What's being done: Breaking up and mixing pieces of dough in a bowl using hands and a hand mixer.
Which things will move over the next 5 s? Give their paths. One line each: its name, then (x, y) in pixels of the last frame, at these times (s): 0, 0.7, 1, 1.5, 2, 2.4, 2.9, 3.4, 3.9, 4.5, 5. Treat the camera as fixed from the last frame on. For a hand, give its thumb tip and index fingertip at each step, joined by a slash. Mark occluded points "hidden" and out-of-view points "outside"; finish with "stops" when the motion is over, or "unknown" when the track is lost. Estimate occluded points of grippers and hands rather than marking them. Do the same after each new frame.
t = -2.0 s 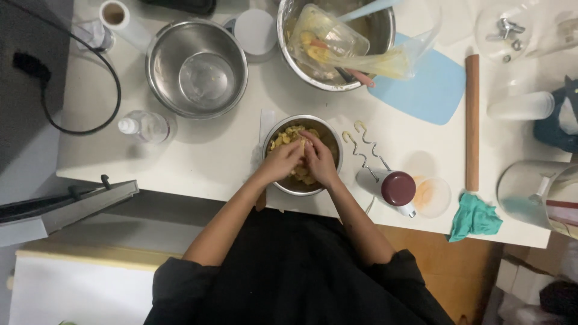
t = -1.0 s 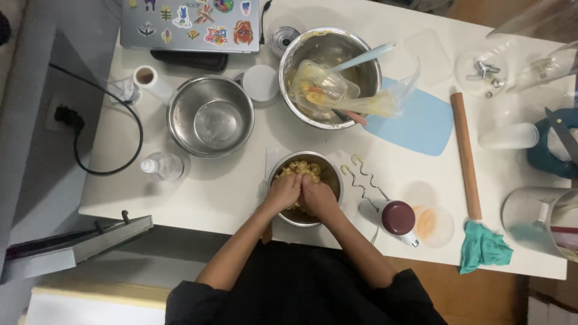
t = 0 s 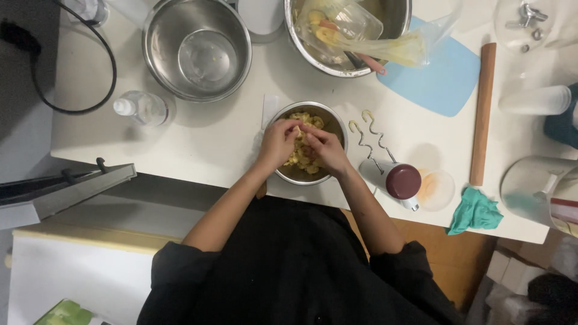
left hand: (297, 131)/(299, 124) (291, 138)/(292, 130) (295, 136)/(292, 136) (298, 137)/(296, 131) (298, 139)/(292, 129) (292, 140)/(297, 114) (290, 137)/(293, 135) (296, 147)/(298, 139) (285, 146)/(289, 140) (302, 143)/(295, 143) (302, 155)/(307, 129)
right hand: (309, 134)/(300, 128) (308, 132)/(314, 137) (312, 129)/(312, 141) (309, 136)/(312, 126) (305, 139)/(309, 126) (306, 158)/(310, 122) (316, 151)/(312, 139) (309, 164)/(312, 130) (310, 158)/(318, 136) (306, 148)/(312, 133) (305, 147)/(311, 130)

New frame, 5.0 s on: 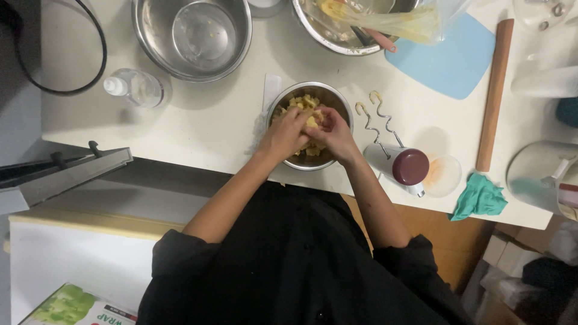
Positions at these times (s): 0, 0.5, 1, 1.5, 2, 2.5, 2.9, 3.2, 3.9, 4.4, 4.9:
left hand: (305, 138)/(311, 110) (308, 136)/(302, 119) (310, 133)/(306, 119) (307, 133)/(306, 121) (307, 131)/(304, 121) (308, 134)/(307, 123) stops
right hand: (309, 129)/(315, 111) (314, 136)/(310, 115) (313, 136)/(311, 119) (306, 136)/(309, 120) (305, 137)/(309, 120) (309, 136)/(309, 119) (312, 137)/(311, 123) (308, 142)/(310, 127) (307, 140)/(311, 131) (309, 138)/(316, 129) (312, 135)/(316, 129)

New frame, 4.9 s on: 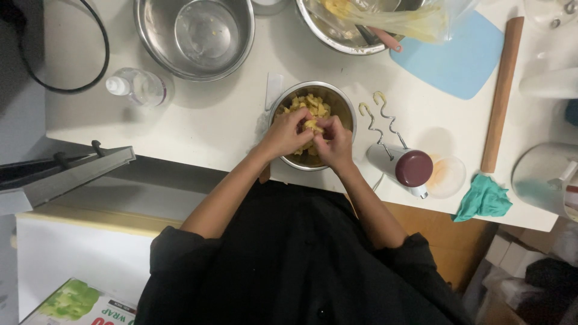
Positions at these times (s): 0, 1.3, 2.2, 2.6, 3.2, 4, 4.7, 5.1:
left hand: (313, 130)/(308, 123) (309, 126)/(310, 114) (308, 130)/(311, 127) (313, 128)/(315, 125) (314, 125)/(308, 123) (308, 120)/(311, 122) (313, 127)/(325, 137) (321, 134)/(319, 141)
right hand: (315, 131)/(319, 124) (309, 130)/(312, 119) (314, 138)/(315, 127) (324, 119)/(317, 128) (322, 117)/(316, 119) (333, 114)/(324, 118) (319, 127)/(318, 135) (328, 130)/(316, 142)

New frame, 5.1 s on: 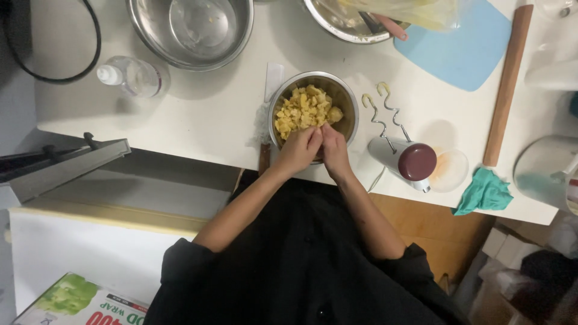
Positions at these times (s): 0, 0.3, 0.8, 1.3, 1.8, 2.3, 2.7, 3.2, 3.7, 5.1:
left hand: (319, 129)/(318, 136) (319, 130)/(316, 136) (314, 121)/(317, 131) (300, 119)/(306, 130) (306, 115)/(299, 118) (302, 115)/(295, 118) (299, 118)/(295, 117) (304, 126)/(299, 124) (308, 104)/(298, 90) (302, 120)/(294, 116)
right hand: (326, 124)/(314, 136) (327, 121)/(314, 133) (319, 116)/(310, 127) (315, 122)/(317, 116) (326, 117)/(327, 105) (314, 123)/(311, 114) (319, 123)/(313, 112) (311, 118)/(323, 117) (320, 119)/(321, 106) (306, 101)/(311, 91)

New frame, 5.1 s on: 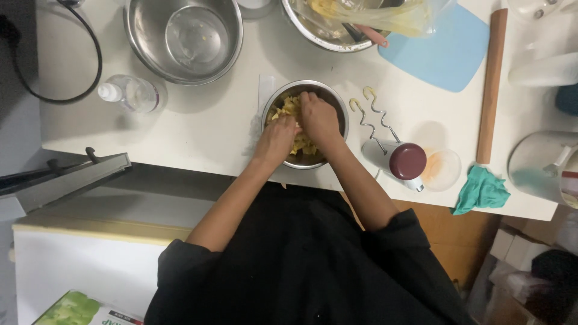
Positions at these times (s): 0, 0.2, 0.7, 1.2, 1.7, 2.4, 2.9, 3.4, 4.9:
yellow dough pieces: (295, 122) (299, 121) (303, 121) (302, 121) (305, 124) stops
left hand: (298, 129)/(291, 126) (302, 130)/(291, 130) (296, 118)/(290, 119) (305, 139)/(292, 120) (292, 124)/(294, 118) (288, 124)/(293, 119) (303, 121)/(293, 120) (289, 124)/(291, 121) (294, 131)/(299, 101)
right hand: (302, 112)/(307, 102) (314, 122)/(313, 106) (318, 127)/(319, 115) (319, 120)/(319, 110) (321, 128)/(318, 117) (317, 133)/(315, 123) (311, 128)/(321, 121) (312, 130)/(315, 123) (308, 128)/(325, 124)

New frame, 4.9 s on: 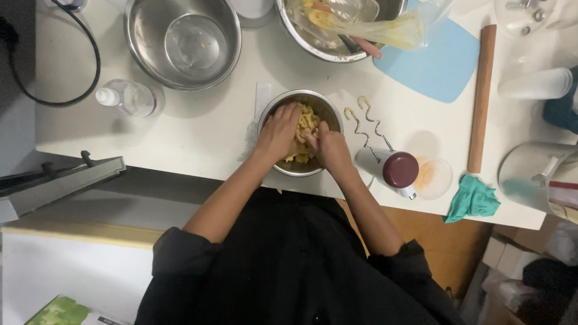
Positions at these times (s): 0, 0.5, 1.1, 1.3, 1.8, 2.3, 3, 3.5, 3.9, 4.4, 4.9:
left hand: (291, 139)/(296, 110) (294, 126)/(298, 118) (300, 128)/(286, 128) (294, 127)/(293, 110) (285, 124)/(283, 124) (282, 130)/(282, 129) (284, 143)/(287, 119) (287, 124)/(290, 115) (291, 132)/(298, 112) (286, 141)/(290, 127) (300, 133)/(297, 129)
right hand: (304, 135)/(321, 132) (314, 128)/(319, 130) (304, 134)/(315, 139) (300, 150)/(303, 134) (305, 141)/(303, 130) (309, 130)/(314, 129) (302, 153)/(311, 109) (306, 133)/(308, 122) (310, 148)/(315, 120) (292, 150)/(302, 144) (302, 138)/(306, 131)

